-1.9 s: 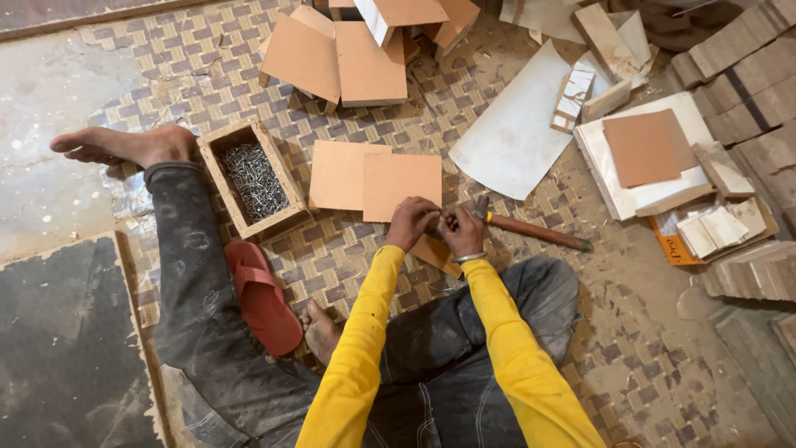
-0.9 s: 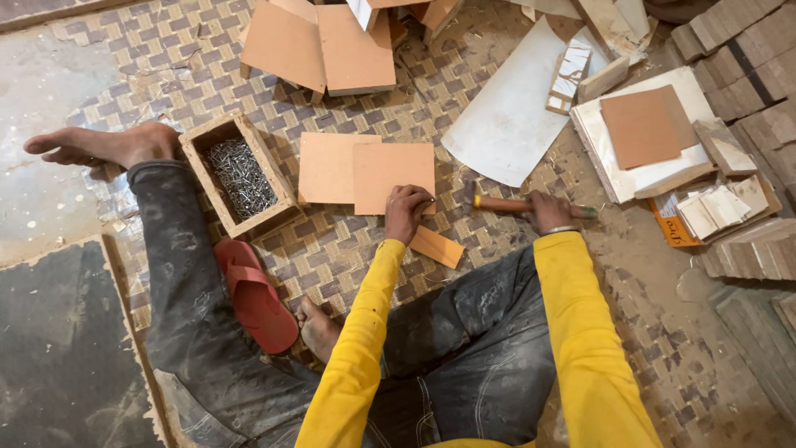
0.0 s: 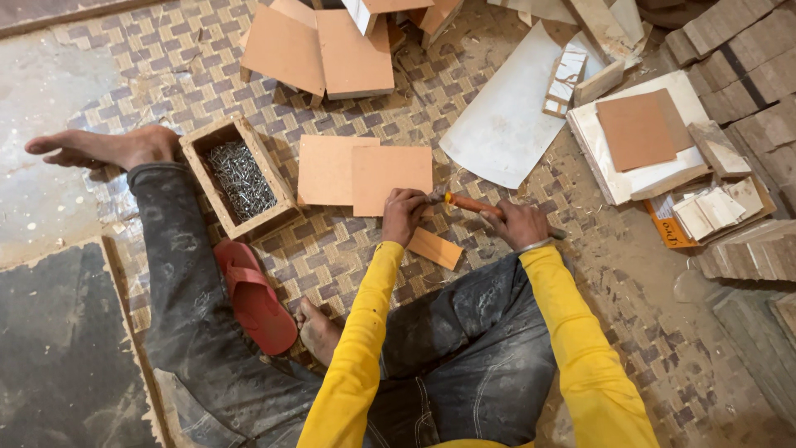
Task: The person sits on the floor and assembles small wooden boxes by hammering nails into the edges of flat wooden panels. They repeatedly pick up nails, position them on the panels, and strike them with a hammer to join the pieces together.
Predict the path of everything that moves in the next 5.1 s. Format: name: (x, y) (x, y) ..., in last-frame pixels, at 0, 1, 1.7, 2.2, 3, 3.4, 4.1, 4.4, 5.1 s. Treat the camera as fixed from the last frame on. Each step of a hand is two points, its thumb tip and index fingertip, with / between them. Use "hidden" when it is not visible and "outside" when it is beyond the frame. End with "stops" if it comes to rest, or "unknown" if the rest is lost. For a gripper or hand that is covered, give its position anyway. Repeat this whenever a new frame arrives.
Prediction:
wooden-handled hammer: (485, 209) (484, 207) (485, 211) (485, 212) (480, 210) (472, 205) (501, 199) (481, 199) (478, 203)
left hand: (425, 206)/(426, 198) (428, 206)/(429, 198) (428, 206)/(429, 200) (418, 209)/(422, 183) (429, 214)/(421, 174) (435, 208)/(420, 169) stops
right hand: (484, 214)/(503, 217) (485, 212)/(502, 214) (488, 219)/(505, 220) (484, 219)/(506, 221) (481, 214)/(501, 220) (476, 207)/(489, 209) (496, 196)/(500, 202) (482, 205)/(495, 209) (477, 209)/(489, 197)

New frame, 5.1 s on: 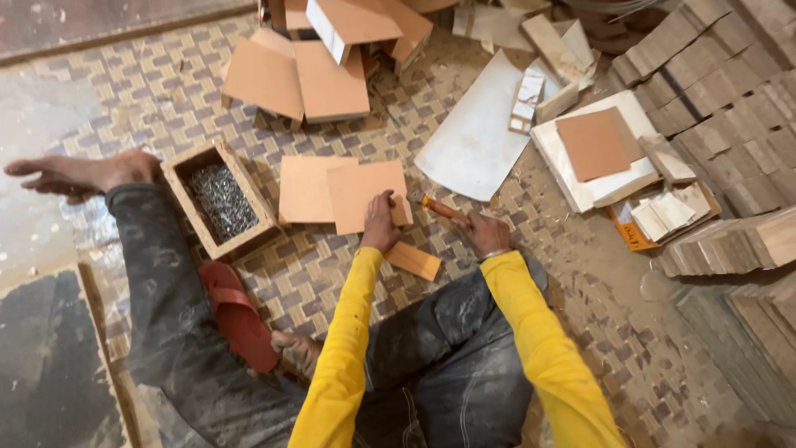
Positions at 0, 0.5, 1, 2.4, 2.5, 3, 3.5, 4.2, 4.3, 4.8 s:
wooden-handled hammer: (455, 217) (470, 221) stops
square tan panel with wooden side piece: (369, 197) (369, 198) (360, 206) (362, 217) (362, 218) (365, 218) (370, 212) stops
left hand: (399, 224)/(394, 189) (406, 227)/(404, 202) (406, 183)/(383, 165) (400, 189)/(396, 187) (401, 189)/(395, 186) (402, 188)/(394, 181) (250, 194)/(249, 187) (209, 202)/(212, 196) (211, 201)/(213, 198) (230, 211)/(228, 206)
right hand: (455, 223)/(467, 212) (412, 229)/(416, 204) (390, 236)/(401, 223) (396, 205)/(405, 187) (396, 204)/(405, 187) (399, 205)/(405, 189) (404, 197)/(410, 185) stops

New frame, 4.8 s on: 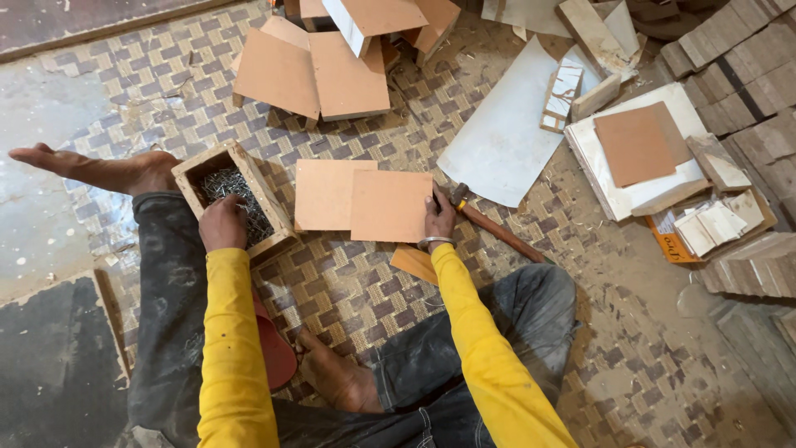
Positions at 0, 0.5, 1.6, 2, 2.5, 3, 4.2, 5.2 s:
square tan panel with wooden side piece: (392, 205) (392, 206) (393, 208) (391, 209) (391, 207) (389, 208) (372, 206) (371, 207)
left hand: (245, 208)/(243, 203) (253, 204)/(246, 201) (231, 209)/(227, 206) (259, 214)/(252, 209) (265, 219)/(260, 215) (339, 190)/(333, 178) (416, 177)/(416, 173) (413, 176)/(413, 172)
right hand: (426, 194)/(433, 177) (426, 194)/(433, 178) (429, 197)/(435, 182) (427, 197)/(433, 182) (427, 198)/(433, 183) (424, 196)/(430, 181) (419, 193)/(424, 180) (414, 198)/(420, 186)

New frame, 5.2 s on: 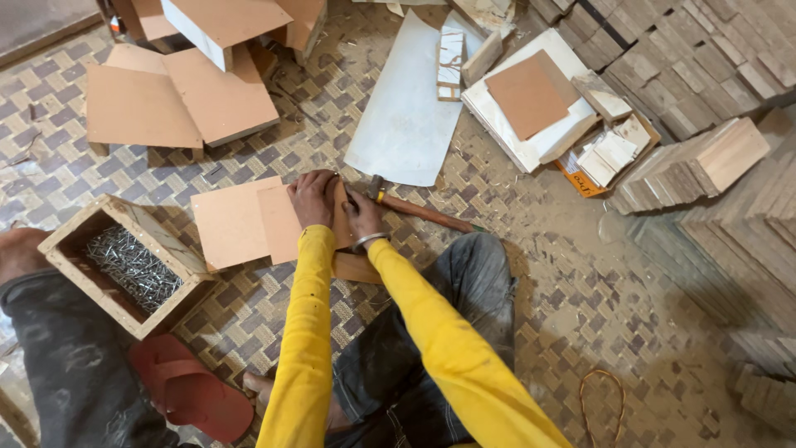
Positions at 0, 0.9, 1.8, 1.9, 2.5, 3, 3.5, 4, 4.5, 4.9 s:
wooden-handled hammer: (423, 213) (420, 201) (391, 192) (390, 191) (391, 190) (388, 191) (393, 192) (395, 190) (397, 188) (404, 180)
left hand: (335, 178)/(334, 173) (332, 180)/(331, 175) (334, 179)/(333, 173) (335, 179)/(334, 173) (338, 182)/(337, 175) (337, 185)/(340, 175) (343, 183)/(344, 175) (343, 183)/(344, 175) (332, 187)/(331, 168) (332, 195)/(323, 163)
right hand: (342, 199)/(346, 185) (435, 211)/(433, 193) (395, 198)/(410, 202) (393, 197)/(412, 202) (400, 200)/(415, 204) (402, 203)/(413, 194) (409, 199)/(421, 192) (407, 200)/(418, 193) (412, 198)/(426, 198) (417, 193)/(422, 194)

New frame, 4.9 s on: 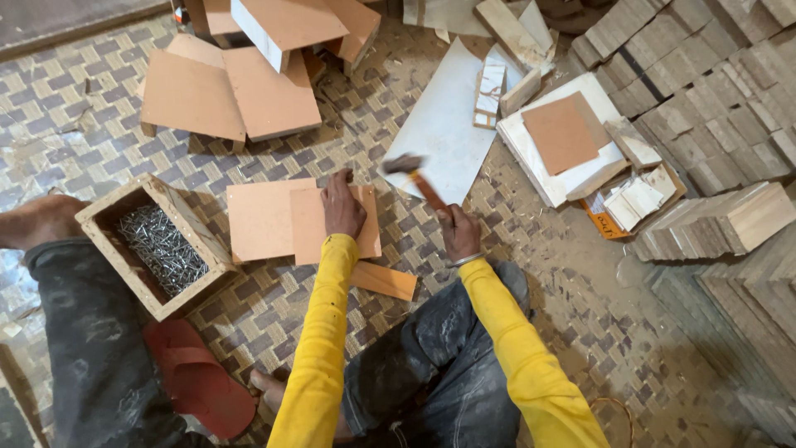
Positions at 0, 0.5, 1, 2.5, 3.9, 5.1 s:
wooden-handled hammer: (432, 198) (419, 213) (424, 197) (549, 301) stops
square tan panel with wooden side piece: (333, 224) (333, 223) (334, 223) (411, 176) (359, 210) (363, 209)
small orange wooden strip: (384, 280) (384, 280) (384, 280) (384, 280) (384, 280) (420, 220)
left hand: (352, 203)/(349, 171) (351, 202)/(348, 170) (353, 201)/(351, 170) (312, 216)/(295, 199) (340, 225)/(345, 219) (341, 231)/(355, 224)
right hand: (436, 212)/(440, 214) (428, 215)/(439, 211) (429, 206)/(443, 206) (413, 195)/(417, 186) (450, 237)/(452, 229) (414, 237)/(430, 225)

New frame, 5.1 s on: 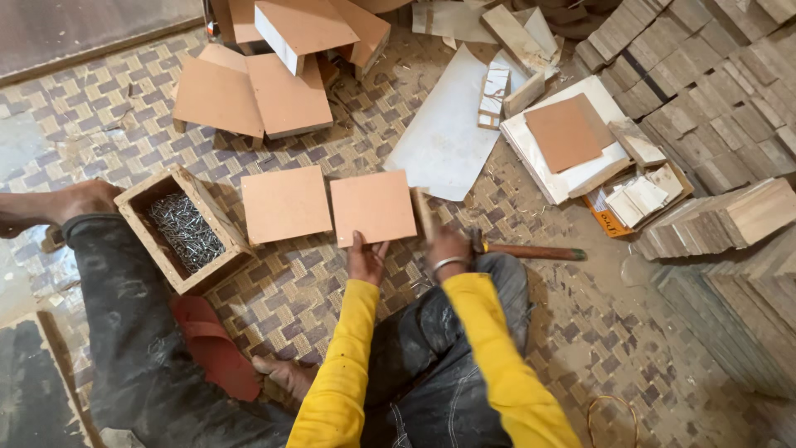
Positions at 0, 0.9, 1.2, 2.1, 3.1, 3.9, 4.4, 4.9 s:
left hand: (353, 229)/(366, 224) (356, 232)/(361, 225) (355, 232)/(360, 225) (352, 232)/(357, 225) (250, 221)/(253, 228) (237, 235)/(235, 236) (419, 342)/(422, 334) (400, 227)/(399, 210)
right hand: (423, 237)/(439, 227) (401, 247)/(412, 222) (404, 244)/(414, 232) (401, 242)/(414, 222) (531, 253)/(529, 237) (530, 249)/(531, 235) (519, 252)/(531, 231) (523, 258)/(529, 234)

